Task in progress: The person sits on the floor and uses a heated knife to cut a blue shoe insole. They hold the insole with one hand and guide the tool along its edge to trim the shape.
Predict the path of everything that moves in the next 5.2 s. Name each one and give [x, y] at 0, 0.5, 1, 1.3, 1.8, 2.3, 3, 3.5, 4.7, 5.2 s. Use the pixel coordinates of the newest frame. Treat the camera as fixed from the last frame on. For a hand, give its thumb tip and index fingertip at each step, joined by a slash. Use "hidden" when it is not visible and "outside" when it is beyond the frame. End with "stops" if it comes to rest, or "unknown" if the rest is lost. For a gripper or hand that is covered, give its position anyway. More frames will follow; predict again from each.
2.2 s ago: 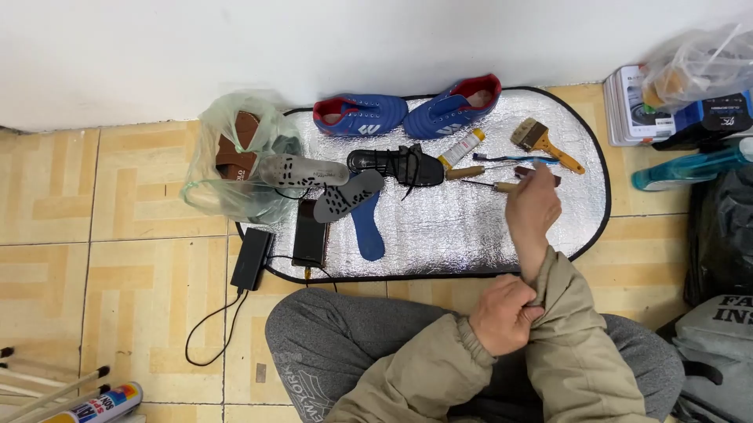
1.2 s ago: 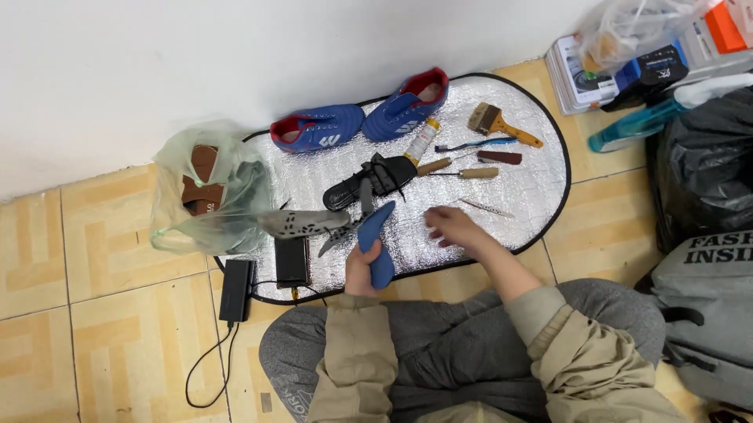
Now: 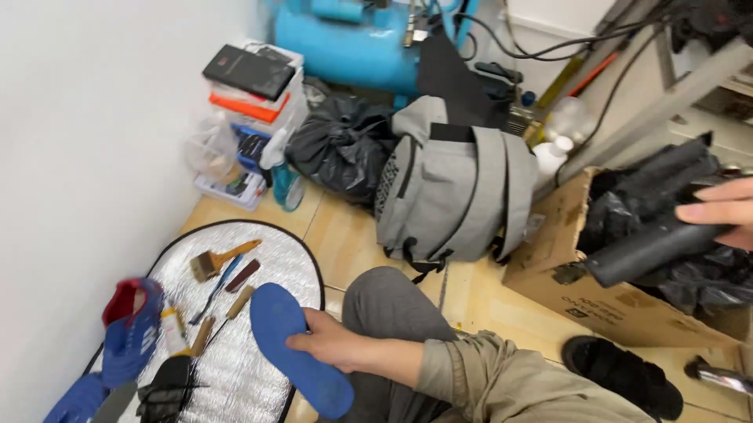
blue shoe insole: [296, 347] [309, 361] [328, 359] [333, 368] [249, 342] [222, 305] [210, 292] [210, 304] [218, 312] [212, 306]
black-handled heated knife: [653, 244] [653, 244] [651, 297] [555, 277] [414, 252] [355, 265] [322, 277] [314, 288] stops
dark grey insole with black spots: [228, 348] [218, 311] [204, 262] stops
left hand: [234, 393]/[230, 368] [341, 371]/[334, 359] [359, 368]/[351, 349] [368, 366]/[362, 343] [303, 343]/[302, 323] [273, 315]/[273, 302] [275, 301]/[269, 291] [270, 315]/[260, 305] [273, 321]/[263, 311] [270, 322]/[280, 320]
right hand: [293, 344]/[283, 331] [491, 314]/[462, 232] [684, 319]/[706, 252] [542, 306]/[564, 257] [405, 234]/[375, 240] [322, 244]/[311, 246] [293, 279]/[263, 256] [288, 287]/[257, 264] [284, 293]/[257, 266] [276, 270]/[257, 274]

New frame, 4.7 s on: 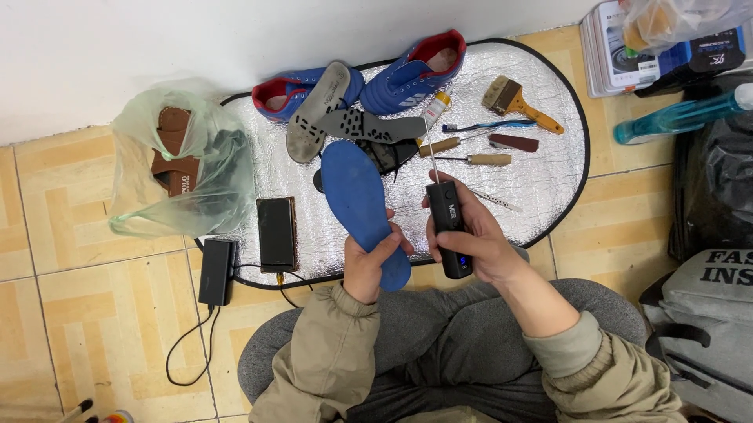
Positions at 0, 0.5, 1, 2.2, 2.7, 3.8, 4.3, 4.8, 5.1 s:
blue shoe insole: [361, 211] [367, 217] [371, 229] [355, 254] [353, 259] stops
black-handled heated knife: [449, 228] [450, 232] [446, 247] [435, 254] [430, 258] [435, 246] stops
left hand: [395, 234]/[392, 212] [395, 244]/[405, 247] [325, 231]/[388, 248] [304, 249]/[375, 228] [304, 247]/[373, 231] stops
right hand: [439, 241]/[431, 171] [453, 207]/[424, 182] [440, 236]/[415, 217] [435, 265]/[423, 227] [429, 272]/[416, 235] [434, 261]/[423, 223] stops

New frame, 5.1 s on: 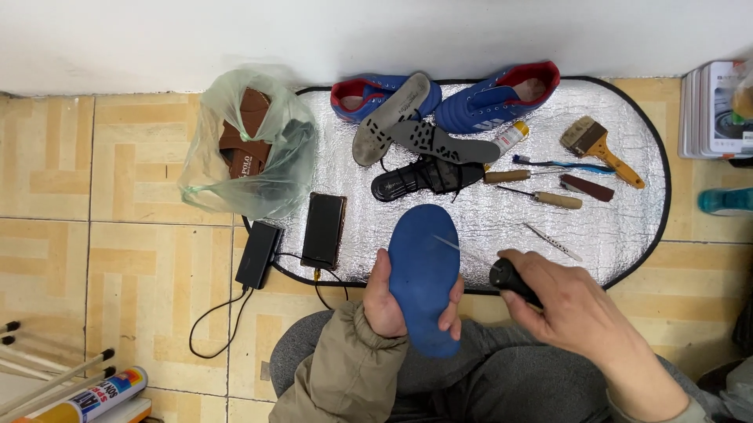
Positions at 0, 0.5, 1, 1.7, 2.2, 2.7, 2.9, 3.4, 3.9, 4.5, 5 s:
black-handled heated knife: [513, 282] [514, 280] [513, 279] [506, 282] [508, 282] [504, 287] [501, 292] [499, 295] [507, 288] [500, 293] [498, 297]
left hand: [379, 249]/[450, 250] [382, 248]/[452, 251] [383, 249]/[453, 252] [392, 253]/[457, 254] [403, 258]/[468, 264] [401, 243]/[455, 227] [404, 245]/[453, 224] [400, 241]/[448, 223] [400, 243]/[451, 227] [401, 244]/[450, 227] [401, 247]/[445, 222]
right hand: [508, 296]/[504, 253] [510, 291]/[507, 248] [510, 291]/[503, 248] [503, 294]/[500, 250] [503, 292]/[504, 249] [502, 297]/[496, 257] [499, 306]/[489, 263] [496, 308]/[488, 269] [502, 299]/[499, 258] [498, 305]/[491, 265] [495, 309]/[487, 272]

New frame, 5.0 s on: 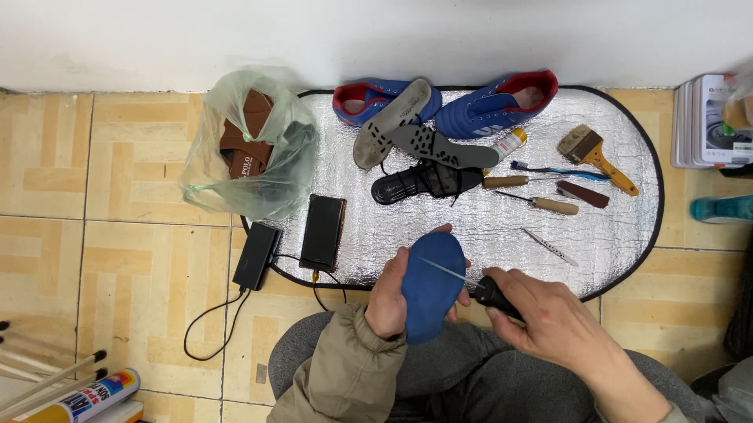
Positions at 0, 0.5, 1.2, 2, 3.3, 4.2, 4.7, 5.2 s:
left hand: [403, 248]/[446, 224] [397, 242]/[443, 221] [397, 243]/[443, 220] [395, 248]/[440, 219] [387, 245]/[435, 218] stops
right hand: [495, 310]/[487, 273] [491, 304]/[486, 266] [485, 307]/[480, 270] [493, 293]/[490, 254] [493, 297]/[491, 256] [488, 300]/[486, 262] stops

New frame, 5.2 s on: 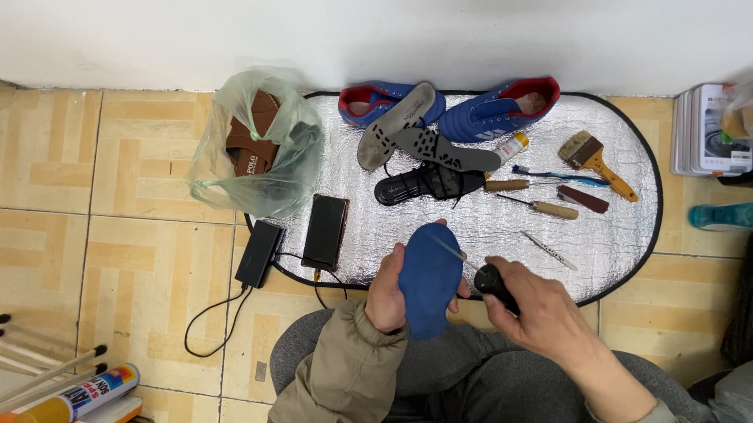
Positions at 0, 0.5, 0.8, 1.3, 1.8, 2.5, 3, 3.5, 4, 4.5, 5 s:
blue shoe insole: [429, 277] [430, 276] [430, 277] [429, 276] [428, 275] [438, 261] [475, 257] [469, 238] [471, 237] stops
black-handled heated knife: [497, 288] [496, 287] [491, 292] [491, 291] [491, 291] [507, 281] [554, 254] [494, 304] [488, 301] stops
left hand: [395, 245]/[441, 219] [396, 243]/[443, 221] [396, 243]/[441, 221] [396, 244]/[441, 220] [395, 242]/[440, 219] [412, 248]/[432, 222] [438, 258]/[445, 231] [427, 279]/[435, 223] [427, 287]/[436, 223] stops
right hand: [490, 296]/[488, 258] [490, 296]/[490, 258] [487, 299]/[485, 263] [486, 299]/[483, 261] [485, 300]/[483, 262] [483, 289]/[486, 249] [531, 262]/[533, 225] [490, 313]/[493, 274] [482, 310]/[491, 272] stops

